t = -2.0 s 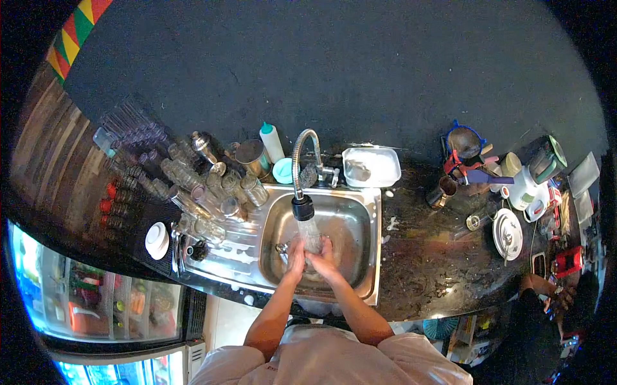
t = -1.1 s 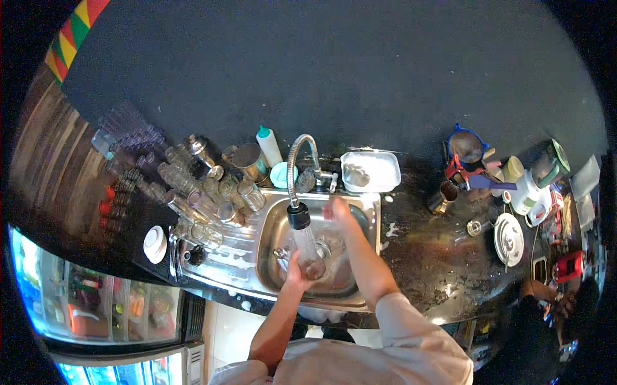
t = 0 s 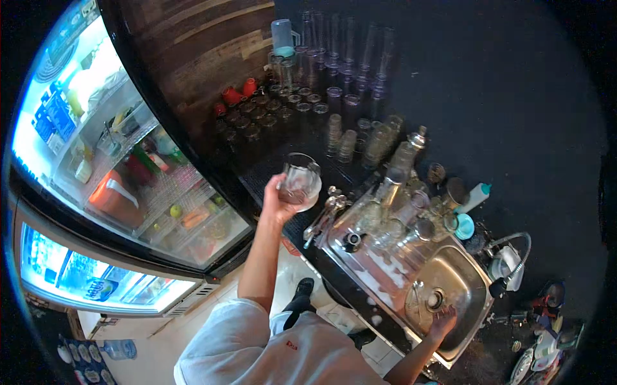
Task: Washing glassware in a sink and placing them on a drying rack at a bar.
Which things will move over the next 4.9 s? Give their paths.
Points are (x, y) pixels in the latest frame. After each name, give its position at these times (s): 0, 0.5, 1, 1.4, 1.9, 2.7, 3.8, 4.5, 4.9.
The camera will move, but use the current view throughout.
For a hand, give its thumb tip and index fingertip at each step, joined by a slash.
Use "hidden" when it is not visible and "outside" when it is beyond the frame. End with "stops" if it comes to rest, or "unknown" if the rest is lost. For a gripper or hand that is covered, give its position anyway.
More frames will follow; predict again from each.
short clear glass: (300, 180) (261, 162) (257, 162) (247, 160) (243, 151) hidden hidden hidden hidden
left hand: (284, 175)/(299, 176) (252, 161)/(271, 167) (261, 175)/(246, 165) (261, 164)/(242, 159) (252, 157)/(235, 152) (296, 200)/(292, 197) (412, 307)/(414, 301) (408, 303)/(403, 293) (403, 293)/(401, 286)
right hand: (456, 309)/(452, 306) (441, 302)/(440, 301) (438, 293)/(436, 291) (435, 296)/(435, 294) (431, 288)/(427, 291) (446, 328)/(442, 328) (404, 296)/(405, 296) (452, 298)/(453, 293) (504, 323)/(508, 322)

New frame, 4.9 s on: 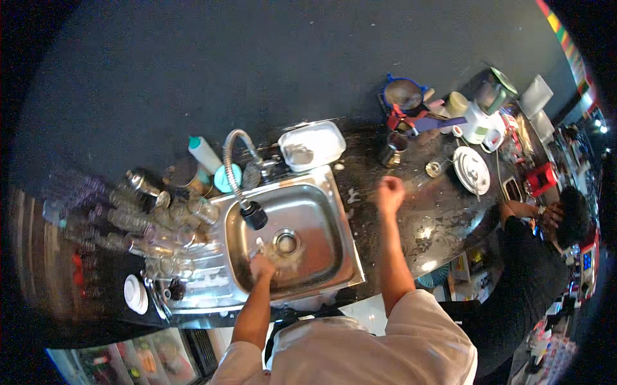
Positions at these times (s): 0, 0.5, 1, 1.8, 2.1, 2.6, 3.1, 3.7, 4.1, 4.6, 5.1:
tall clear glass: (436, 168) (437, 171) (394, 209) (278, 249) (280, 251) (273, 245) (254, 251) (262, 250) (272, 238) (282, 239) (283, 233)
steel pitcher: (393, 150) (393, 150) (393, 150) (393, 150) (397, 152) (381, 196) (384, 183) (384, 173) stops
left hand: (270, 262)/(263, 259) (269, 261)/(256, 263) (335, 251)/(329, 233) (305, 262)/(283, 246) (308, 259)/(283, 247) (305, 250)/(279, 237) (277, 258)/(259, 248) (278, 263)/(265, 249) (286, 249)/(271, 234) (298, 251)/(281, 235) (295, 241)/(278, 227)
right hand: (383, 182)/(386, 178) (443, 163)/(451, 160) (408, 217)/(409, 211) (396, 180)/(407, 176) (387, 165)/(391, 171) (381, 212)/(382, 217) (384, 196)/(390, 201) (290, 173)/(290, 159) (290, 192)/(285, 177) (290, 228)/(278, 231) (296, 234)/(286, 233)

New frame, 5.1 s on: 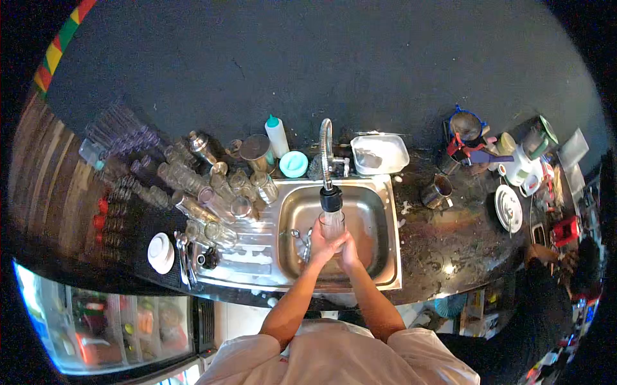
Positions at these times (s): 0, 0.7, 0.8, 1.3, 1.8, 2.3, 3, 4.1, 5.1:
tall clear glass: (333, 227) (331, 234) (333, 238) (329, 238) (332, 231) (337, 246) (327, 233) (337, 255) (322, 262)
left hand: (347, 235)/(334, 219) (327, 227)/(321, 222) (336, 229)/(334, 223) (300, 235)/(314, 224) (307, 238)/(320, 227) (336, 232)/(344, 235) (301, 240)/(301, 237) (334, 243)/(342, 247) (321, 258)/(329, 259)
right hand: (345, 231)/(334, 229) (325, 242)/(327, 234) (330, 249)/(332, 234) (321, 256)/(327, 233) (323, 249)/(330, 229) (361, 242)/(355, 242) (322, 241)/(335, 224) (349, 185)/(346, 188) (374, 153)/(367, 143)

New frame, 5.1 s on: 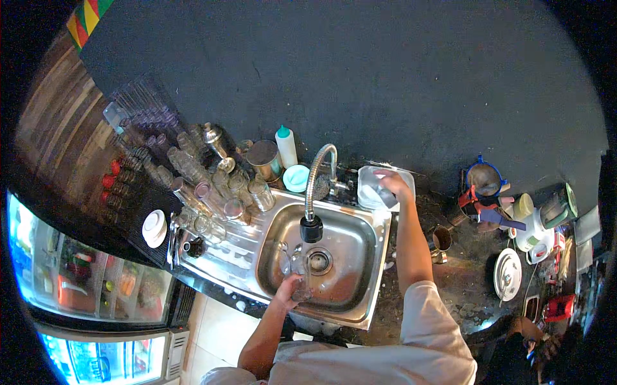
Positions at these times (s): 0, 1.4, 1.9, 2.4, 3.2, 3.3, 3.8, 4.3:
tall clear glass: (300, 281) (302, 263) (306, 262) (302, 260) (304, 262) (315, 258) (318, 255) (305, 258)
soapy grey sponge: (386, 193) (318, 270) (321, 264) (308, 265) (309, 260) (324, 249) (321, 253) (339, 258)
left hand: (300, 277)/(308, 280) (297, 250)/(310, 251) (316, 245)/(320, 243) (299, 239)/(315, 244) (305, 250)/(315, 248) (310, 252)/(320, 250) (319, 276)/(317, 255) (295, 248)/(307, 242)
right hand: (382, 186)/(378, 173) (327, 268)/(325, 256) (322, 268)/(327, 257) (303, 278)/(308, 259) (302, 271)/(316, 254) (315, 256)/(328, 243) (313, 262)/(316, 248) (334, 260)/(338, 246)

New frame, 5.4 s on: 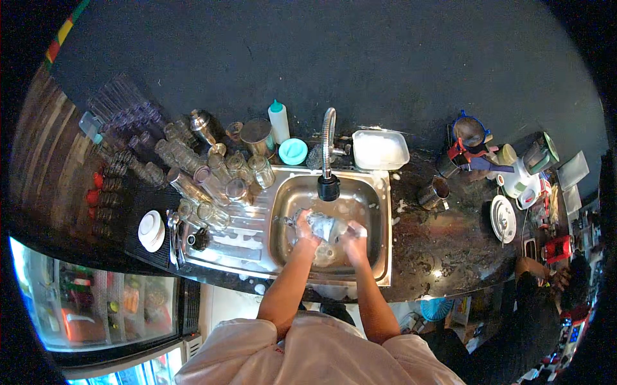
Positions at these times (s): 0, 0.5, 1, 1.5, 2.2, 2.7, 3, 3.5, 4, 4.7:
tall clear glass: (322, 227) (322, 230) (318, 227) (318, 226) (321, 234) (311, 233) (320, 242) (316, 252) (320, 240) (313, 233)
soapy grey sponge: (349, 231) (343, 235) (336, 236) (340, 236) (331, 246) (348, 245) (339, 228) (327, 225) (327, 218) (317, 222)
left hand: (309, 209)/(316, 211) (311, 212)/(317, 214) (307, 211)/(315, 211) (306, 212)/(314, 209) (305, 206)/(318, 202) (306, 211)/(316, 212) (320, 222)/(329, 224) (323, 251)/(323, 240) (324, 224)/(328, 220) (309, 216)/(323, 220)
right hand: (343, 233)/(345, 224) (334, 245)/(332, 235) (332, 240)/(332, 232) (335, 241)/(335, 234) (335, 249)/(329, 248) (359, 245)/(357, 232) (341, 233)/(344, 224) (328, 225)/(325, 217) (324, 221)/(322, 214) (320, 232)/(322, 228)

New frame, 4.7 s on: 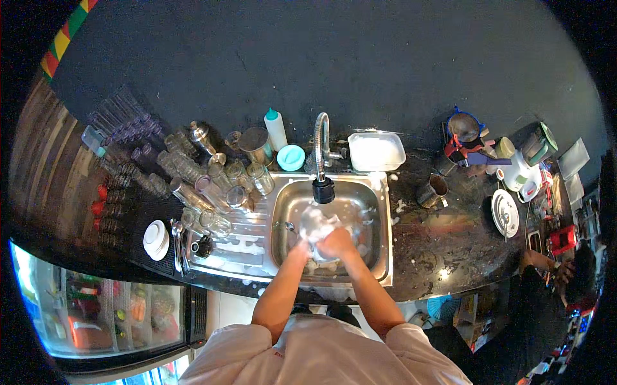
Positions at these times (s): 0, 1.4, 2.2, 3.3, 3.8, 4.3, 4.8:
soapy grey sponge: (320, 225) (344, 221) (345, 232) (335, 241) (340, 243) (343, 223) (371, 157)
left hand: (312, 221)/(326, 224) (329, 252)/(330, 237) (321, 250)/(327, 244) (318, 231)/(325, 225) (325, 229)/(332, 223) (328, 234)/(331, 232) (320, 249)/(329, 242)
right hand: (323, 235)/(325, 231) (336, 231)/(339, 220) (340, 232)/(345, 220) (340, 247)/(341, 240) (339, 234)/(338, 235) (341, 231)/(339, 221) (364, 164)/(371, 147)

